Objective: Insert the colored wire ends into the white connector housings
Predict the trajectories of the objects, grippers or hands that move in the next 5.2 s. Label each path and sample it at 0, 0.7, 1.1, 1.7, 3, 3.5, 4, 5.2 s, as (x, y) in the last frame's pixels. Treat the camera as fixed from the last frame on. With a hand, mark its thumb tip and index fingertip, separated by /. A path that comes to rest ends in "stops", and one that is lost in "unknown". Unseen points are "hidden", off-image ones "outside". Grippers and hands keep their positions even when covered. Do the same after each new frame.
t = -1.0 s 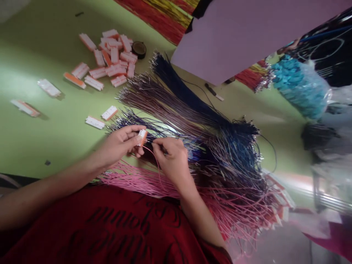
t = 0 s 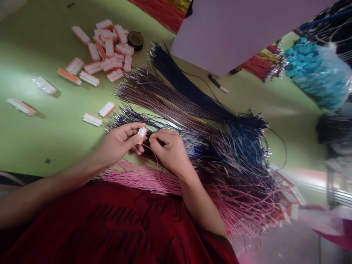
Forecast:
white and orange connector housing: (107, 109) (107, 109) (107, 109) (107, 109) (107, 109) (107, 109) (97, 112) (134, 150)
white and orange connector housing: (92, 120) (92, 120) (92, 120) (92, 120) (92, 120) (92, 120) hidden (114, 167)
pink wire: (157, 163) (157, 164) (157, 164) (158, 168) (159, 170) hidden hidden hidden
left hand: (148, 138)/(145, 127) (148, 139)/(148, 128) (149, 140)/(149, 128) (150, 139)/(149, 129) (148, 137)/(145, 126) (138, 135)/(136, 130) (105, 116)/(101, 115) (139, 154)/(138, 140)

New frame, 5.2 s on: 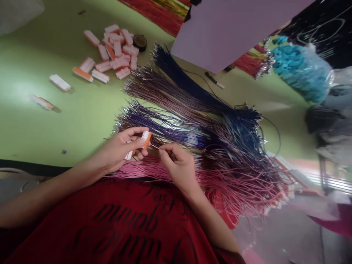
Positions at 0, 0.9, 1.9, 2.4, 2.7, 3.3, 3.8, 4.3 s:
white and orange connector housing: (146, 139) (147, 141) (142, 147) (146, 146) (145, 147) (150, 137) stops
white and orange connector housing: (129, 155) (130, 156) (125, 160) (130, 154) (130, 152) (134, 149) (134, 151) (136, 143)
pink wire: (158, 148) (155, 152) (156, 164) (159, 161) (157, 161) (160, 156) stops
brown wire: hidden hidden (172, 145) (172, 146) (202, 157) (162, 138) (160, 138) (158, 138)
left hand: (151, 142)/(148, 131) (156, 144)/(146, 136) (151, 149)/(141, 142) (152, 148)/(145, 129) (151, 149)/(144, 131) (159, 138)/(153, 131) (159, 138)/(154, 133) (158, 143)/(154, 135)
right hand: (162, 149)/(158, 152) (159, 155)/(155, 158) (172, 144)/(167, 144) (179, 147)/(173, 149) (207, 164)/(208, 169) (166, 139)/(161, 140) (163, 138)/(161, 145) (159, 137)/(159, 142)

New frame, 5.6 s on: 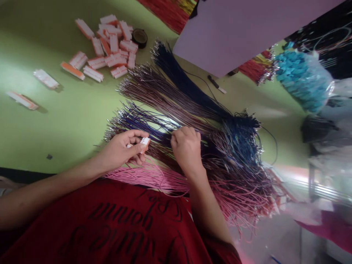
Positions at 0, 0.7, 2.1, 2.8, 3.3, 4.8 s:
white and orange connector housing: (145, 143) (145, 144) (146, 141) (151, 141) (145, 135) (145, 134)
pink wire: (157, 166) (156, 168) (158, 166) (161, 162) (158, 156) (158, 157)
purple-blue wire: (171, 134) (155, 141) (154, 141) (157, 140) hidden hidden
gray-brown wire: hidden hidden hidden hidden (175, 116) (159, 136)
left hand: (152, 145)/(147, 138) (153, 147)/(148, 139) (153, 144)/(148, 136) (158, 144)/(154, 135) (152, 136)/(146, 129) (154, 134)/(147, 128)
right hand: (175, 135)/(172, 140) (154, 140)/(154, 145) (156, 140)/(152, 147) (159, 139)/(156, 145) (177, 119)/(173, 125) (165, 138)/(159, 141)

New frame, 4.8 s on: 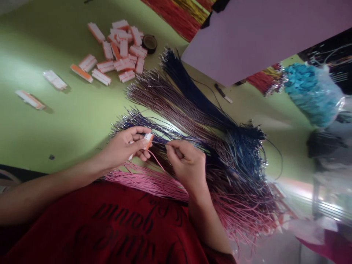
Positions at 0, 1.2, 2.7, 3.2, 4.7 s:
white and orange connector housing: (131, 155) (133, 149) (132, 155) stops
gray-brown wire: (161, 143) (154, 143) hidden hidden hidden
right hand: (168, 145)/(162, 148) (155, 143)/(152, 150) (164, 142)/(158, 147) (163, 144)/(157, 150) (154, 143)/(152, 148)

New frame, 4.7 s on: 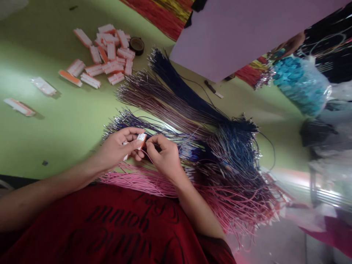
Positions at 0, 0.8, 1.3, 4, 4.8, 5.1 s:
white and orange connector housing: (126, 156) (126, 155) (127, 154) (111, 152) (110, 147) (102, 139)
dark blue wire: hidden (192, 92) (214, 88) hidden hidden hidden
left hand: (150, 142)/(143, 134) (147, 136)/(143, 132) (149, 137)/(142, 132) (130, 139)/(125, 129) (108, 156)/(112, 134) (103, 147)/(102, 131)
right hand: (147, 142)/(146, 147) (193, 97)/(190, 97) (220, 97)/(215, 97) unknown

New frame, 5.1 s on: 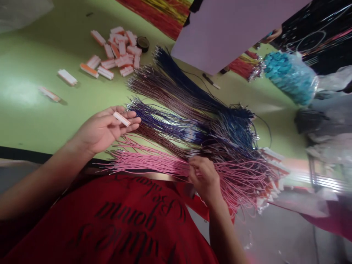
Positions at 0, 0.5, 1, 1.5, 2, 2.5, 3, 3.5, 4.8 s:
white and orange connector housing: (122, 119) (151, 136) (146, 130) (147, 131) (147, 136) (141, 137) (143, 142) (151, 131) (152, 136)
pink wire: (189, 164) (138, 171) (154, 142) (152, 142) (150, 145) (156, 154) (158, 167) (163, 149) (161, 154)
brown wire: hidden hidden hidden hidden hidden (166, 141) (180, 146) (160, 133) (158, 135)
left hand: (122, 125)/(122, 111) (156, 135)/(145, 132) (151, 133)/(146, 122) (153, 135)/(146, 125) (153, 141)/(145, 132) (149, 140)/(140, 132) (152, 147)/(145, 138) (159, 134)/(151, 127) (159, 137)/(153, 131)
right hand: (191, 164)/(186, 166) (139, 168)/(137, 169) (157, 142)/(152, 145) (155, 141)/(154, 147) (147, 143)/(150, 150) (172, 140)/(166, 143) (182, 147)/(178, 149) (166, 134)/(163, 136) (159, 136)/(156, 140)

